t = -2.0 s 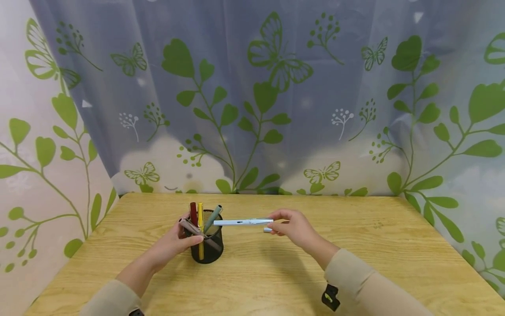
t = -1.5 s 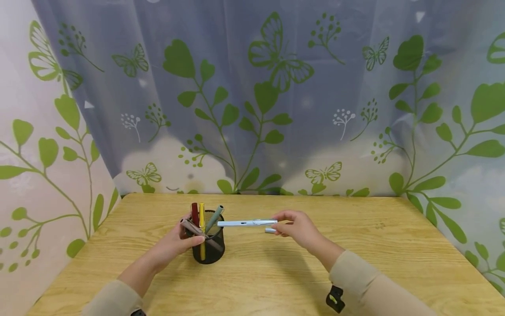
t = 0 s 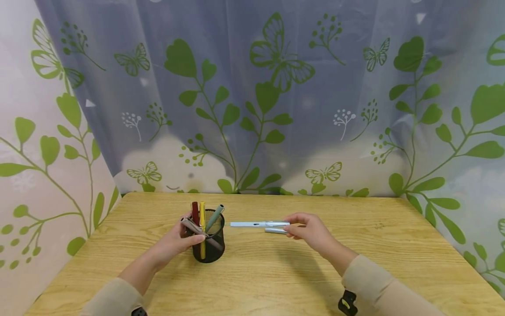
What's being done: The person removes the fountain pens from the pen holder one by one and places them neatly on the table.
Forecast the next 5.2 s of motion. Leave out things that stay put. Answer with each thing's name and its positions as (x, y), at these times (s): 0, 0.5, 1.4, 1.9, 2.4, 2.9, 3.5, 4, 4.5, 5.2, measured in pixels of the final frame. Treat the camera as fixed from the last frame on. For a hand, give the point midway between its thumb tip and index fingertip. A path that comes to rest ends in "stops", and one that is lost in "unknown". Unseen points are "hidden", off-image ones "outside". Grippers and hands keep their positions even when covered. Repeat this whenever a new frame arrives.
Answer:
light blue fountain pen: (260, 224) (271, 221) (288, 229) (290, 231) (291, 235) stops
right hand: (282, 221) (292, 220) (307, 226) (309, 229) (310, 232) (309, 233) stops

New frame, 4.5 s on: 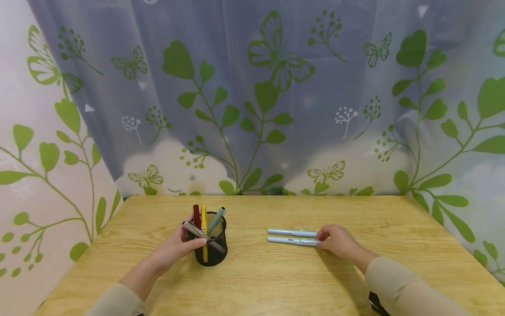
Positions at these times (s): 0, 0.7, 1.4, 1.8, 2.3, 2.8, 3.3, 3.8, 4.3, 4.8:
right hand: (313, 239) (313, 237) (317, 233) (315, 232) (306, 230) (296, 227) (284, 224) (272, 221) (260, 218) (246, 218)

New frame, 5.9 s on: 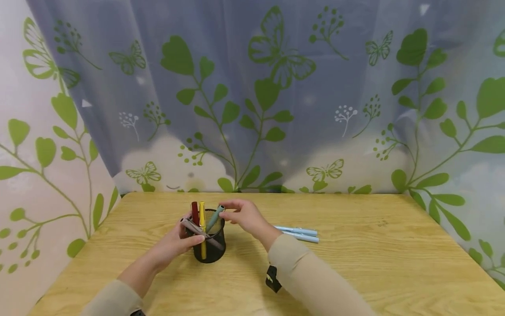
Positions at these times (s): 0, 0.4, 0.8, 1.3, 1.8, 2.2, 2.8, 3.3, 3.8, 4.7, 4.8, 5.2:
teal green fountain pen: (212, 220) (212, 221) (215, 222) (217, 223) (220, 220) (223, 218) (228, 216) (231, 218) (231, 219) (234, 222) stops
right hand: (221, 206) (220, 209) (224, 208) (230, 209) (235, 210) (239, 209) (246, 211) (251, 214) (253, 218) (256, 220) stops

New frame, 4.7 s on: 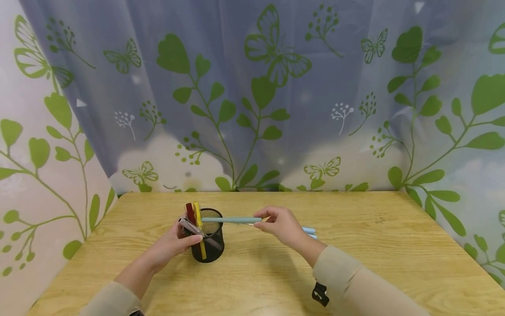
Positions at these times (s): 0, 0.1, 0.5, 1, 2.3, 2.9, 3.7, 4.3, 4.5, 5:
teal green fountain pen: (232, 220) (233, 220) (235, 220) (238, 220) (250, 218) (261, 222) (275, 225) (282, 227) (283, 228) (286, 229)
right hand: (254, 218) (255, 218) (256, 217) (260, 218) (272, 217) (282, 221) (295, 224) (301, 226) (301, 227) (305, 227)

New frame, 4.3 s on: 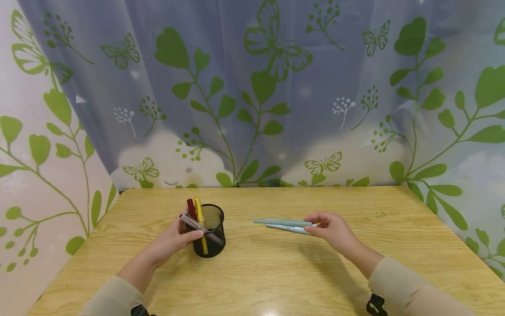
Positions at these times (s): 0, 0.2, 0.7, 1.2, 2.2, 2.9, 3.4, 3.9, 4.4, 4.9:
teal green fountain pen: (282, 222) (284, 223) (287, 225) (290, 225) (294, 231) (294, 233) (295, 234) (294, 234) (288, 233) (288, 233)
right hand: (302, 221) (302, 222) (306, 222) (308, 223) (310, 228) (310, 235) (310, 236) (310, 235) (312, 234) (306, 226)

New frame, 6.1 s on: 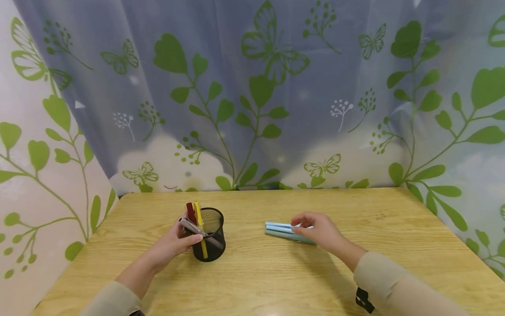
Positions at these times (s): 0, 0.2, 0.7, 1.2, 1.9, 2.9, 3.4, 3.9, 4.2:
gray fountain pen: (200, 232) (200, 232) (200, 232) (200, 232) (200, 232) (200, 232) (190, 225) (197, 225) (212, 223)
right hand: (289, 223) (287, 221) (276, 218) (262, 216) (238, 218) (198, 215) (186, 219) (196, 220) (211, 214)

